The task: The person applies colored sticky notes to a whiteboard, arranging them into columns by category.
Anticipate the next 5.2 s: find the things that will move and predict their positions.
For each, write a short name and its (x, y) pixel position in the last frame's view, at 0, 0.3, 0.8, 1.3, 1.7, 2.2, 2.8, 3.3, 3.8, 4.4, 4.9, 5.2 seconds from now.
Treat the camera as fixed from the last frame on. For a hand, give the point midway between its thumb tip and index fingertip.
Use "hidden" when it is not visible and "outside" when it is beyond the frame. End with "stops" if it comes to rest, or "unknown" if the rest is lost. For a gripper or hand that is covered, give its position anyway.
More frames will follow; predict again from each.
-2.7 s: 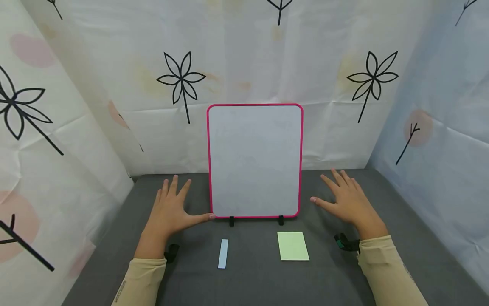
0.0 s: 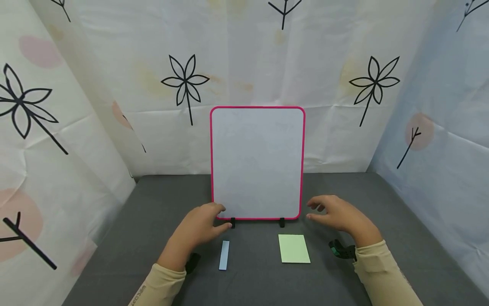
left hand: (224, 221) (228, 223) (244, 232) (281, 239) (290, 250) (288, 252) (288, 256) stops
right hand: (308, 215) (306, 216) (302, 218) (297, 237) (299, 253) (297, 254) (296, 255) (297, 256) (297, 256) (296, 256) (296, 256) (295, 252)

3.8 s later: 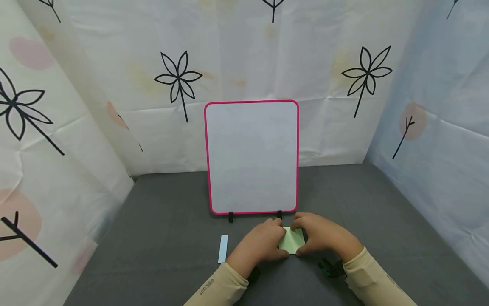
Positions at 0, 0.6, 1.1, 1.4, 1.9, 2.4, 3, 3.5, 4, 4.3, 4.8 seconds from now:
green square sticky note: (292, 241) (291, 240) (292, 240) (293, 237) (292, 235) (290, 231) (289, 228) (294, 230) (292, 227) stops
left hand: (284, 251) (283, 251) (282, 249) (282, 247) (280, 244) (281, 236) (285, 229) (292, 239) (289, 250) (288, 252) (285, 251)
right hand: (294, 247) (293, 247) (293, 248) (292, 244) (292, 241) (290, 237) (292, 232) stops

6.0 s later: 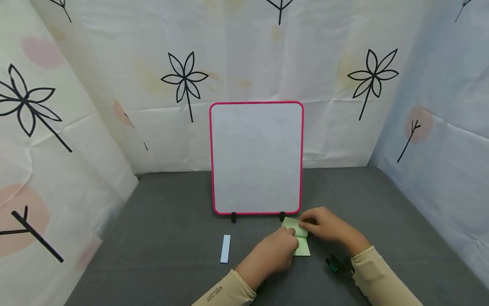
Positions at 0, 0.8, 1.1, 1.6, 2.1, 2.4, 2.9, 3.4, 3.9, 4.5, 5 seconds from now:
green square sticky note: (295, 226) (296, 224) (297, 223) (298, 221) (301, 218) (301, 216) (302, 199) (290, 169) (284, 138) (286, 142) (287, 143)
left hand: (289, 254) (288, 254) (287, 254) (288, 254) (287, 255) (287, 255) (288, 257) (291, 255) (272, 240) (277, 229) (276, 213)
right hand: (298, 228) (302, 224) (303, 223) (306, 221) (308, 219) (309, 218) (310, 203) (301, 174) (294, 146) (295, 148) (295, 151)

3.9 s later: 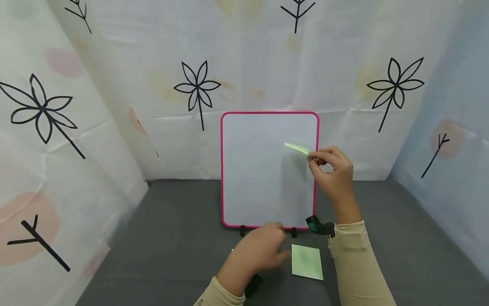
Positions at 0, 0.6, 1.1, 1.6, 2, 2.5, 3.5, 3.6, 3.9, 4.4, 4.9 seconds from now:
green square sticky note: (298, 149) (300, 153) (301, 155) (300, 160) (299, 161) (301, 162) (300, 164) (300, 164) (299, 164) stops
left hand: (283, 258) (289, 246) (287, 229) (289, 192) (295, 177) (294, 167) (290, 171) stops
right hand: (309, 158) (309, 160) (309, 163) (309, 167) (308, 169) (307, 171) (303, 174) (303, 174) (303, 172) (296, 164) (294, 163)

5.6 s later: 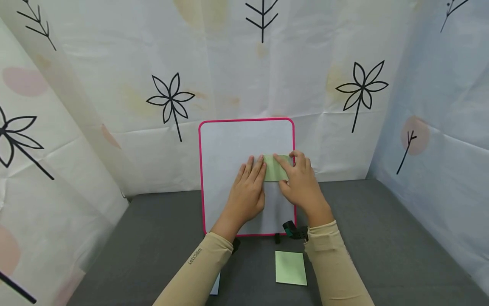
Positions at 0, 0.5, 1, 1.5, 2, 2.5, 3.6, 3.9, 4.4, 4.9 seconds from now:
left hand: (263, 175) (264, 175) (264, 176) (263, 176) (263, 176) (262, 176) (262, 178) (262, 182) (262, 202) (261, 211)
right hand: (279, 167) (292, 166) (274, 168) (284, 167) (279, 167) (289, 168) (293, 167) (291, 166) (285, 168) (276, 174)

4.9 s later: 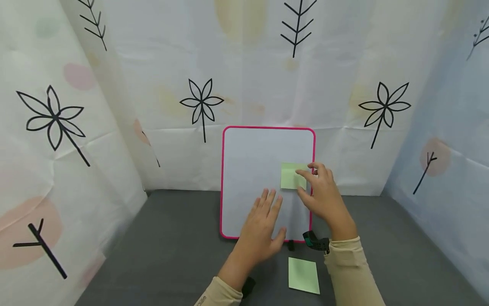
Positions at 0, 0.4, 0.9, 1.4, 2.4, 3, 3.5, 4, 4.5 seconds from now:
left hand: (283, 214) (285, 220) (286, 222) (291, 239) (292, 271) (291, 273) (290, 275) (291, 282) (291, 281)
right hand: (298, 180) (294, 185) (287, 198) (303, 226) (309, 271) (309, 275) (307, 276) (307, 281) (307, 281)

